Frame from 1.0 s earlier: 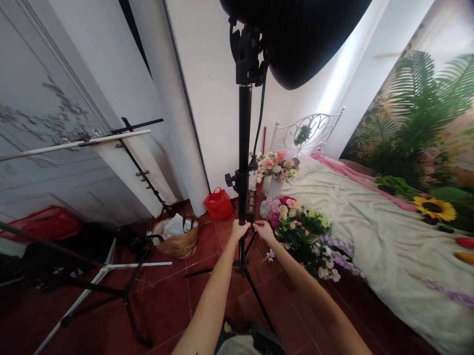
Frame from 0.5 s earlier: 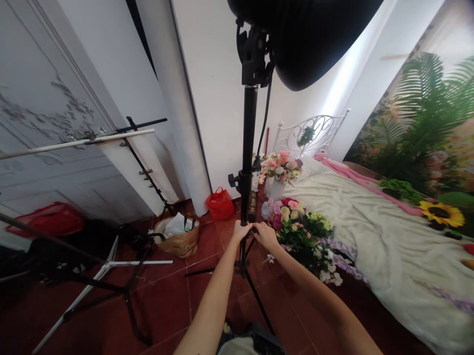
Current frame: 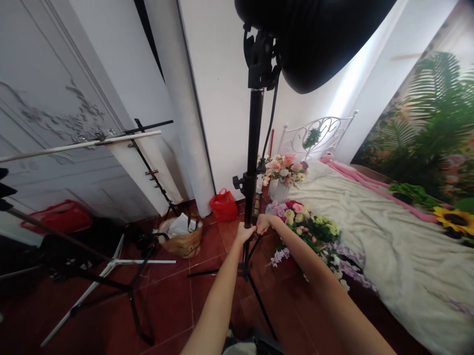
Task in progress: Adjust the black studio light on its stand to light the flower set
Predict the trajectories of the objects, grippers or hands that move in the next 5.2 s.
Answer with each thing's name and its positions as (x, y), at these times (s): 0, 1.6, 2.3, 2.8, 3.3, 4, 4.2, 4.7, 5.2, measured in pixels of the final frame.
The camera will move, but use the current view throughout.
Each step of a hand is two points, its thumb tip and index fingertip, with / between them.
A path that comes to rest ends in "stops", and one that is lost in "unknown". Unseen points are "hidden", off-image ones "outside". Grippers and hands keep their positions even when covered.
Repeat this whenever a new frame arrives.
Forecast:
black dome lamp on tripod stand: (253, 160) (250, 160) (306, 303) stops
left hand: (256, 228)/(254, 230) (257, 227)/(254, 229) (256, 248)/(253, 243) outside unknown

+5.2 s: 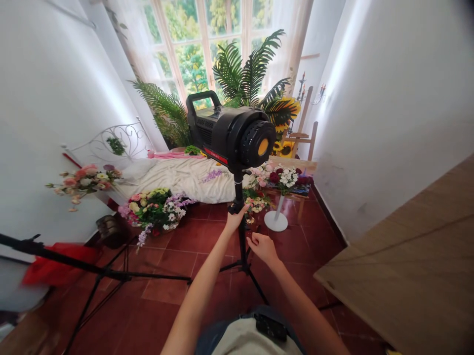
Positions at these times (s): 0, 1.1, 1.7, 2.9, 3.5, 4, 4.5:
black LED studio light with handle on tripod stand: (238, 183) (240, 182) (236, 129) (234, 112) stops
left hand: (248, 206)/(246, 206) (239, 225)/(235, 216) (249, 208)/(247, 214) stops
right hand: (249, 239)/(257, 246) (231, 214)/(234, 213) (223, 188)/(230, 189) (244, 227)/(249, 219) (246, 225)/(251, 217) (247, 227)/(251, 220) (251, 222)/(250, 230)

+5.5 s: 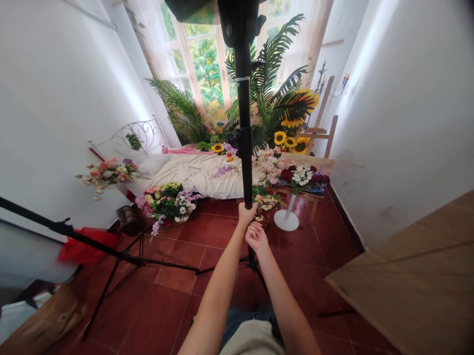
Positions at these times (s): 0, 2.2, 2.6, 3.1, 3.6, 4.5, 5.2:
black dome lamp on tripod stand: (41, 220) (41, 220) (41, 220) outside outside outside outside
left hand: (258, 203)/(254, 210) (38, 331)/(48, 329) (1, 264)/(10, 262) outside outside outside outside
right hand: (254, 224)/(261, 227) (143, 216)/(140, 214) (68, 219)/(69, 219) unknown

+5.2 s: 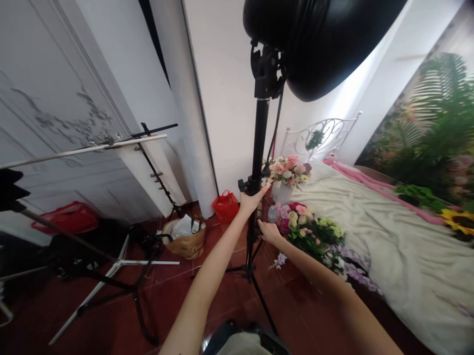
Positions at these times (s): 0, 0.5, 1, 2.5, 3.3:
black dome lamp on tripod stand: (257, 164) (258, 164) (258, 165) (255, 202) (255, 204)
left hand: (269, 188)/(264, 189) (268, 188)/(264, 188) (270, 189)/(265, 191) (264, 226)/(259, 225) (262, 227)/(258, 226)

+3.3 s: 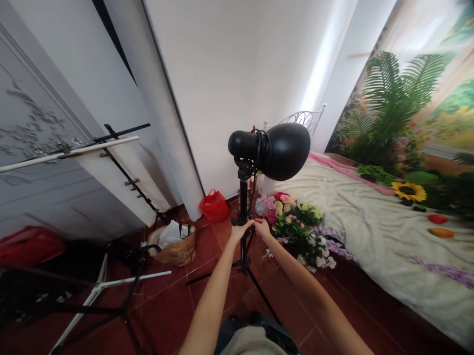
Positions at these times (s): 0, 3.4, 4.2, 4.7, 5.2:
black dome lamp on tripod stand: (244, 199) (237, 202) (229, 193) stops
left hand: (253, 221)/(249, 221) (255, 219)/(251, 218) (283, 287)/(280, 281) outside unknown

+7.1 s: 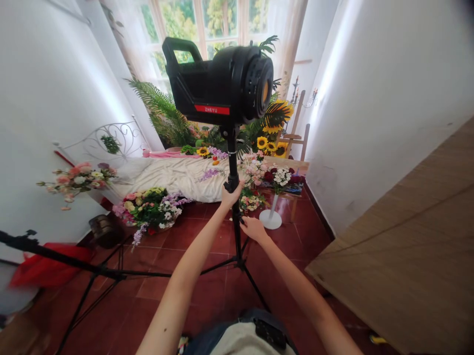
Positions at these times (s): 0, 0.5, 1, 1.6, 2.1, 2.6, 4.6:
black LED studio light with handle on tripod stand: (232, 153) (234, 174) (235, 179) (234, 180) (234, 178) (234, 179) hidden
left hand: (244, 182)/(241, 183) (244, 197)/(241, 200) (245, 202)/(242, 205) stops

